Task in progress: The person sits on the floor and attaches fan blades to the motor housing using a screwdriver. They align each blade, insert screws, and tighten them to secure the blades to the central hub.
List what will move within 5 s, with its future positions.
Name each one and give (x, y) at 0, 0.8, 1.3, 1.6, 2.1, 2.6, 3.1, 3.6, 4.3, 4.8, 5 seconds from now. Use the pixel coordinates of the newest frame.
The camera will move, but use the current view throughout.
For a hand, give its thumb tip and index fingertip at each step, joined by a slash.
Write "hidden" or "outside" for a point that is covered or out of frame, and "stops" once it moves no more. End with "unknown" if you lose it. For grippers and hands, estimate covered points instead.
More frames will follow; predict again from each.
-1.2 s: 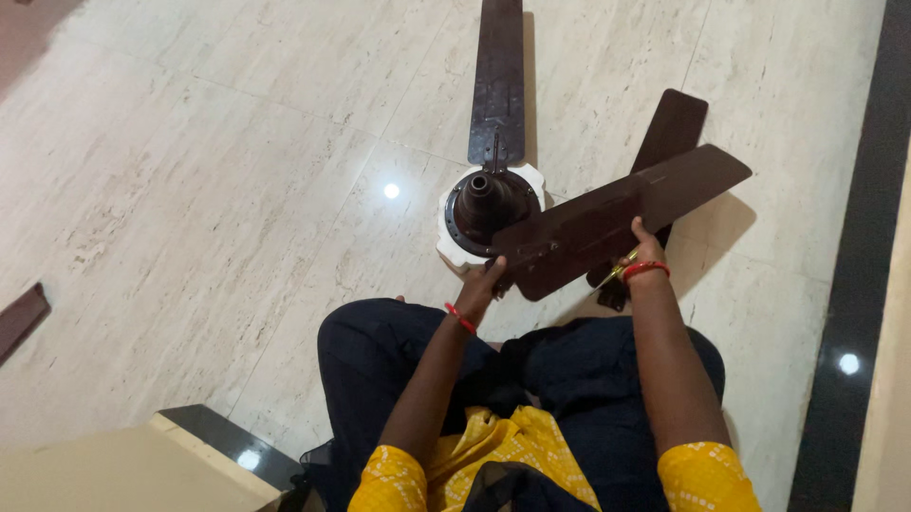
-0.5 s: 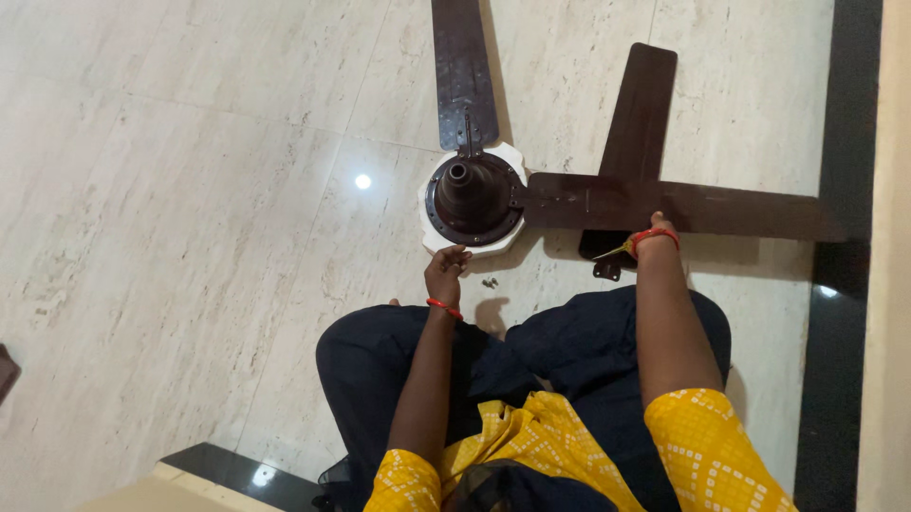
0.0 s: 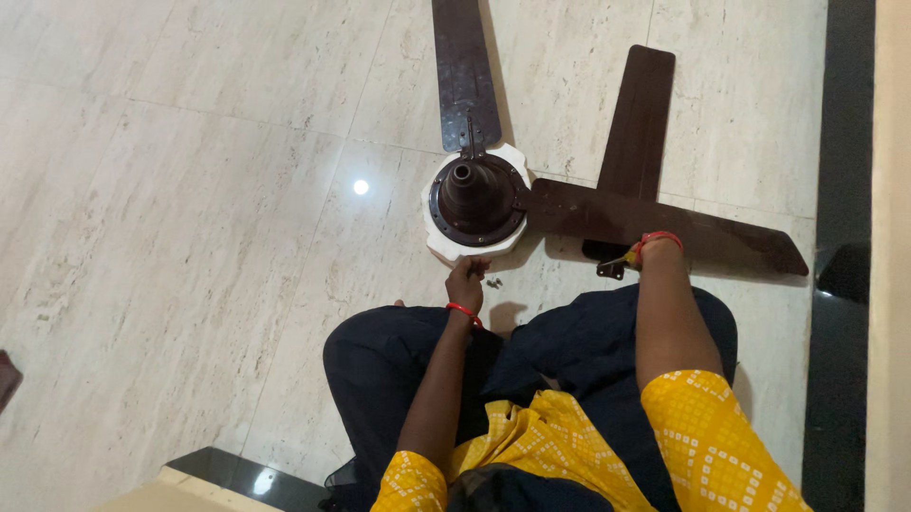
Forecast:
dark brown fan blade: (660, 228) (657, 225) (657, 225) (657, 225) (657, 225) (657, 225) (657, 225) (649, 221) (651, 210) stops
yellow-handled screwdriver: (623, 259) (668, 200) hidden hidden hidden hidden hidden (592, 217) (578, 211) stops
small metal screw: (494, 283) (494, 283) (505, 276) (511, 273) (522, 265) (535, 234) (546, 204) (534, 185) (524, 168) stops
left hand: (472, 273)/(485, 261) (476, 269)/(479, 255) (499, 274)/(496, 257) (499, 270)/(499, 255) (493, 278)/(495, 269) (512, 280)/(512, 271) (516, 259)/(514, 252) (504, 239)/(520, 208) (512, 226)/(524, 199) stops
right hand: (661, 225)/(661, 237) (663, 191)/(689, 171) (500, 283)/(496, 272) (501, 276)/(508, 272) (516, 265)/(519, 258) (534, 240)/(532, 233) (547, 212)/(545, 202) (537, 192)/(533, 184) (525, 178)/(525, 172) stops

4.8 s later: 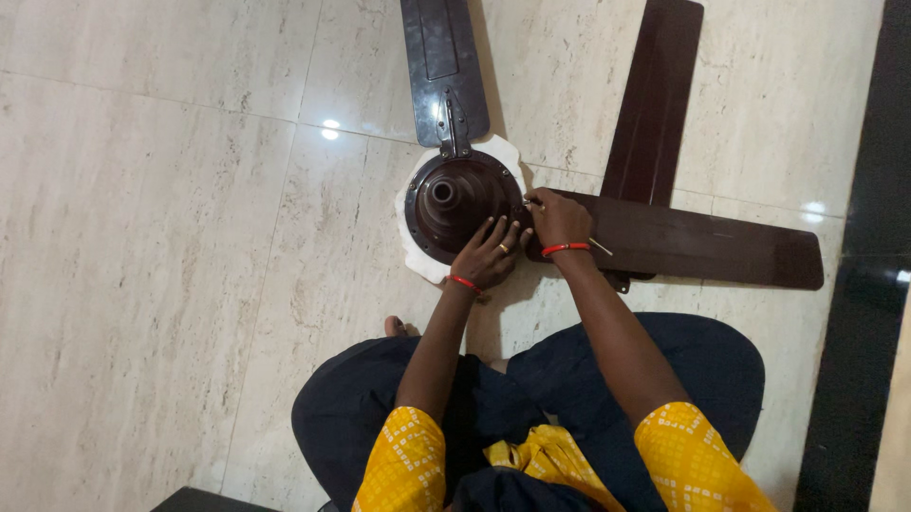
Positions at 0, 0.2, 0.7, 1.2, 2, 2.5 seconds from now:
yellow-handled screwdriver: (594, 242) (595, 241) (593, 243) (593, 237) (622, 254) (628, 248)
small metal screw: (528, 202) (527, 204) (527, 203) (527, 202) (562, 204) (568, 198)
right hand: (527, 206)/(529, 197) (528, 207)/(527, 200) (530, 203)/(528, 197) (526, 203)/(524, 195) (556, 204)/(558, 202) (561, 201)/(565, 199)

